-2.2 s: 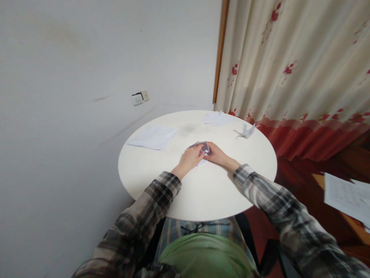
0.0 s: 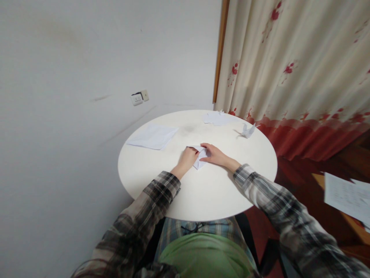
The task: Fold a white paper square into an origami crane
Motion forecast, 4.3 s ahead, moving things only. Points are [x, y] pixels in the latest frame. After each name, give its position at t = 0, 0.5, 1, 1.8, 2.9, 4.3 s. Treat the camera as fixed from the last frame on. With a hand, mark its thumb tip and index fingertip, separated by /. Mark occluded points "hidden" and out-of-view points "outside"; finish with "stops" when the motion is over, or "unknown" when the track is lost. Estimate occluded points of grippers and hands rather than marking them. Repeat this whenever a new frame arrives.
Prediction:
left hand: [199, 152]/[201, 150] [199, 152]/[201, 150] [203, 155]/[205, 150] [207, 160]/[208, 150] [205, 167]/[207, 151] [203, 150]/[200, 143]
right hand: [201, 161]/[200, 145] [201, 161]/[200, 146] [206, 153]/[203, 146] [204, 156]/[204, 145] [204, 155]/[207, 142] [206, 153]/[207, 153]

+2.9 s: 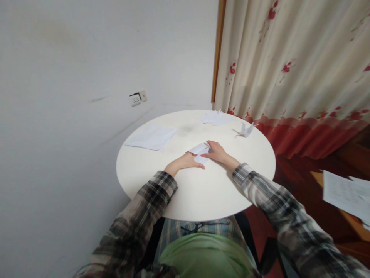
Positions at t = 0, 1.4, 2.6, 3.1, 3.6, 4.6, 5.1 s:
partly folded white origami paper: [201, 153] [199, 155] [199, 161] [199, 161] [200, 161] [200, 154] [200, 154]
left hand: [204, 167]/[206, 151] [201, 150]/[198, 143] [201, 148]/[201, 149] [199, 146]/[198, 151] [201, 147]/[202, 147] [196, 152]/[195, 145] [194, 152]/[193, 145]
right hand: [202, 155]/[206, 142] [204, 153]/[206, 153] [203, 156]/[204, 156] [203, 156]/[203, 156] [202, 155]/[204, 157] [204, 151]/[206, 153] [205, 151]/[206, 152]

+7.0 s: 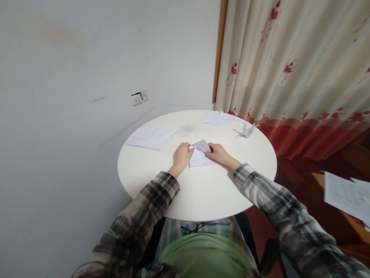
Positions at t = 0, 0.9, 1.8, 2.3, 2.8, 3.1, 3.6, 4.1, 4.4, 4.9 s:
partly folded white origami paper: [201, 154] [203, 154] [204, 154] [204, 155] [207, 154] [209, 153] [209, 153] [209, 153] [208, 154] [206, 157]
left hand: [193, 149]/[191, 147] [201, 155]/[202, 154] [200, 155]/[204, 154] [202, 153]/[204, 154] [204, 158]/[206, 156] [205, 162]/[208, 157] [205, 165]/[209, 157] [206, 165]/[209, 158] [207, 165]/[208, 156] [204, 160]/[201, 147]
right hand: [206, 153]/[207, 152] [206, 153]/[207, 151] [206, 152]/[206, 151] [205, 152]/[208, 153] [209, 149]/[212, 148] [211, 148]/[213, 147] [211, 148]/[213, 147] [211, 148]/[213, 147] [210, 149]/[213, 147] [206, 151]/[208, 150]

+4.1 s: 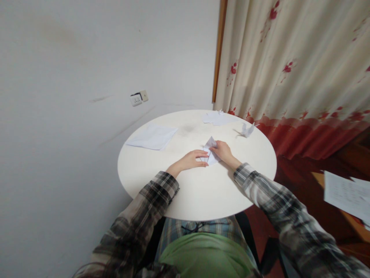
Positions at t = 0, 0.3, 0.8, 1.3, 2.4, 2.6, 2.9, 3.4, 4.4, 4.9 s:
partly folded white origami paper: [209, 153] [208, 154] [206, 157] [205, 160] [204, 162] [204, 162] [204, 162] [204, 161] [205, 155] [206, 153]
left hand: [206, 165]/[209, 158] [207, 165]/[208, 156] [204, 159]/[201, 147] [199, 155]/[198, 154] [204, 152]/[204, 153] [203, 151]/[205, 151] [203, 150]/[204, 152] [204, 150]/[205, 151] [196, 153]/[198, 146] [201, 156]/[205, 152]
right hand: [211, 148]/[213, 147] [210, 148]/[212, 147] [206, 151]/[208, 150] [203, 154]/[207, 153] [202, 156]/[206, 156] [202, 156]/[206, 155] [202, 156]/[207, 155] [203, 155]/[206, 153] [208, 151]/[207, 141] [210, 149]/[208, 141]

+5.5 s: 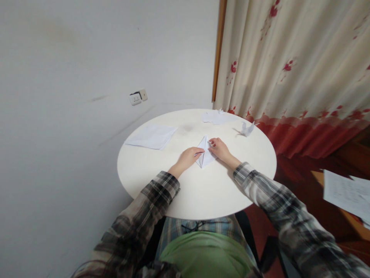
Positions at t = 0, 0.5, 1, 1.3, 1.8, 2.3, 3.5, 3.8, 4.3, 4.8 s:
left hand: [200, 154]/[205, 152] [200, 154]/[206, 151] [205, 157]/[207, 152] [205, 156]/[207, 153] [202, 153]/[204, 149] [202, 154]/[202, 148] [207, 161]/[204, 146] [201, 155]/[203, 147] [201, 153]/[202, 146] [203, 156]/[203, 146]

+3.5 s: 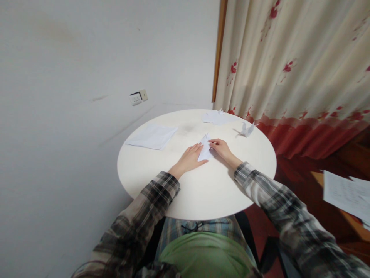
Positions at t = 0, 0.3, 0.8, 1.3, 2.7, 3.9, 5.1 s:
left hand: [207, 161]/[204, 146] [201, 155]/[203, 147] [201, 154]/[202, 146] [203, 156]/[203, 146] [199, 156]/[204, 146] [201, 146]/[201, 145] [203, 152]/[202, 151]

